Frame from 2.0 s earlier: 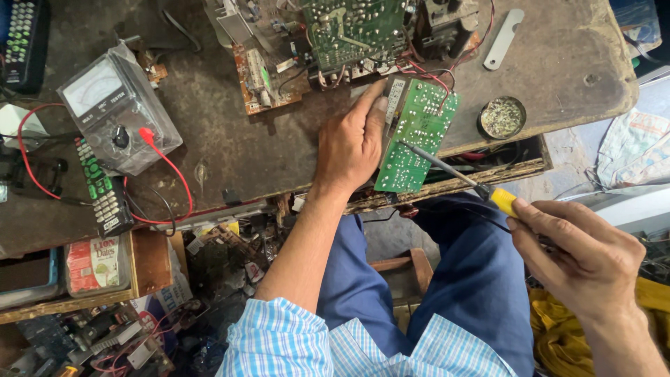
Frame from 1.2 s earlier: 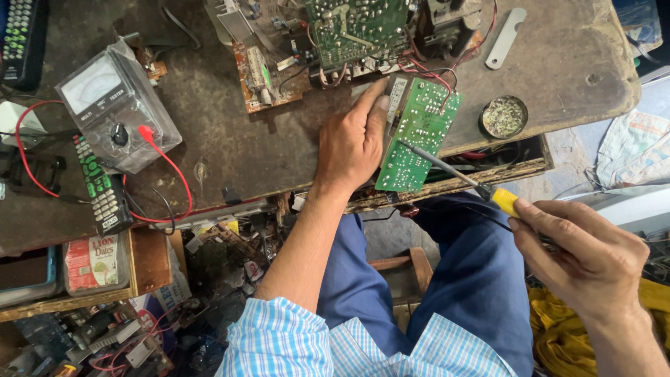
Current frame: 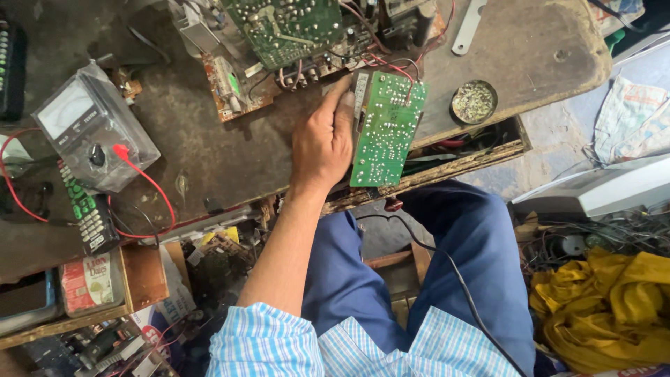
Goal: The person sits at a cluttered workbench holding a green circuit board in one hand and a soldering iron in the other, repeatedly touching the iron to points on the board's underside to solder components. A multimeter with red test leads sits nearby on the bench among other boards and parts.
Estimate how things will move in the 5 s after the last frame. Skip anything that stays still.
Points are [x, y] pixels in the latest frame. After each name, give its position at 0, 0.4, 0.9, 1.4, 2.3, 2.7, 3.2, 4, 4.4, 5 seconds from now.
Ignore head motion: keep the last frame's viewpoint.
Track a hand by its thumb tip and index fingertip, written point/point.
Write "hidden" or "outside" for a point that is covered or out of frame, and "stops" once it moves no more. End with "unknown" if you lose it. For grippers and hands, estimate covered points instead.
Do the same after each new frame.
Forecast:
yellow-handled soldering iron: hidden hidden [450, 215] [438, 200] [432, 154] [433, 164] [434, 162] [435, 165] [465, 164] [424, 182]
small rectangular green circuit board: [388, 129] [389, 128] [380, 128] [378, 127] [351, 120] [347, 126] [355, 121] stops
left hand: [348, 94]/[350, 75] [349, 95]/[351, 75] [338, 93]/[342, 72] [338, 93]/[342, 72] [313, 89]/[316, 67] [308, 95]/[312, 75] [316, 90]/[319, 70] stops
right hand: outside [660, 292]/[649, 266] [486, 250]/[499, 227] [469, 232]/[477, 210] [472, 170]/[470, 153] [463, 181]/[472, 167] [468, 177]/[475, 165] [468, 180]/[476, 170] [491, 189]/[504, 175] [454, 203]/[467, 191]

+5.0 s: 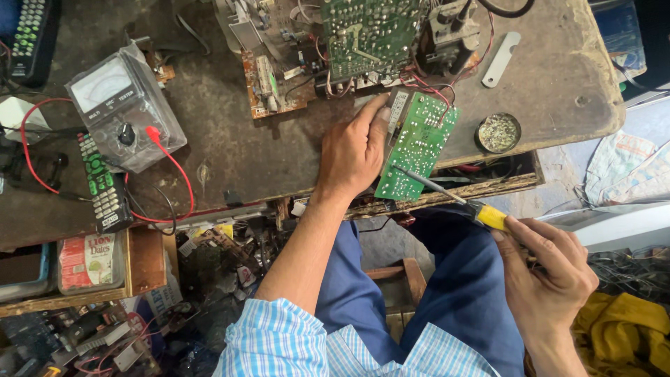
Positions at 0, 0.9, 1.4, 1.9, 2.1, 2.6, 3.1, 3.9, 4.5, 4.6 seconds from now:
yellow-handled soldering iron: [472, 208] [471, 208] [474, 207] [473, 202] [481, 192] [537, 200] [503, 303] [536, 192] [536, 164] [529, 160]
small rectangular green circuit board: [417, 147] [414, 147] [415, 148] [411, 146] [412, 147] [418, 149] [382, 157] [448, 47] [455, 45] [454, 41]
left hand: [386, 111]/[388, 96] [383, 113]/[387, 97] [384, 113]/[387, 97] [381, 114]/[384, 98] [380, 113]/[384, 98] [388, 116]/[390, 100] [342, 115]/[347, 97] [403, 5]/outside [419, 4]/outside outside
right hand: [499, 231]/[514, 222] [496, 233]/[512, 224] [502, 233]/[516, 225] [501, 224]/[513, 213] [519, 213]/[525, 199] [566, 236]/[582, 218] [519, 360]/[552, 337] [569, 230]/[593, 200] [558, 193]/[577, 175] [552, 189]/[569, 172]

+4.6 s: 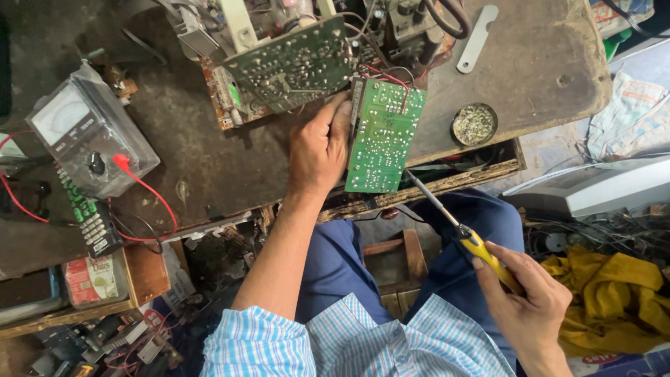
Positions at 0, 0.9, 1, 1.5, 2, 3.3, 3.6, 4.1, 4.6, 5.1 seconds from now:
yellow-handled soldering iron: [463, 231] [466, 233] [471, 237] [477, 268] [478, 271] [469, 269] [475, 270] [477, 274] [479, 283] [443, 284]
small rectangular green circuit board: [385, 136] [389, 138] [392, 141] [397, 171] [398, 173] [398, 173] [397, 172] [401, 176] [396, 181] [366, 182]
left hand: [348, 105]/[347, 91] [349, 105]/[347, 90] [350, 107]/[351, 92] [357, 139]/[359, 125] [359, 142]/[360, 127] [359, 143]/[359, 129] [359, 143]/[361, 129] [364, 147]/[364, 132] [358, 152]/[358, 137] [330, 155]/[329, 138]
right hand: [481, 260]/[494, 246] [485, 263]/[497, 244] [491, 267]/[503, 248] [497, 301]/[511, 283] [496, 303]/[509, 285] [487, 299]/[496, 279] [491, 302]/[499, 286] [496, 308]/[505, 289] [497, 318]/[508, 302] [458, 317]/[466, 300]

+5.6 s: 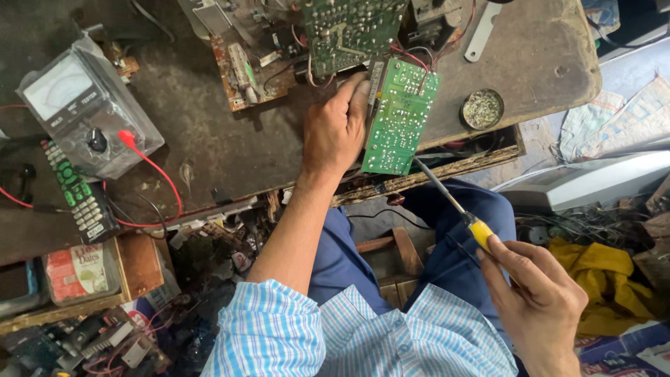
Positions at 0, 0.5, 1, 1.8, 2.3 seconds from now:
yellow-handled soldering iron: [470, 219] [438, 228] [446, 224] [460, 225] [455, 225]
small rectangular green circuit board: [400, 117] [375, 123] [383, 122] [392, 122] [391, 122]
left hand: [366, 84]/[366, 73] [339, 91]/[341, 79] [348, 89]/[347, 79] [357, 89]/[357, 77] [356, 90]/[356, 78]
right hand: [484, 254]/[494, 235] [449, 264]/[459, 243] [457, 259]/[467, 240] [470, 258]/[482, 239] [467, 256]/[479, 237]

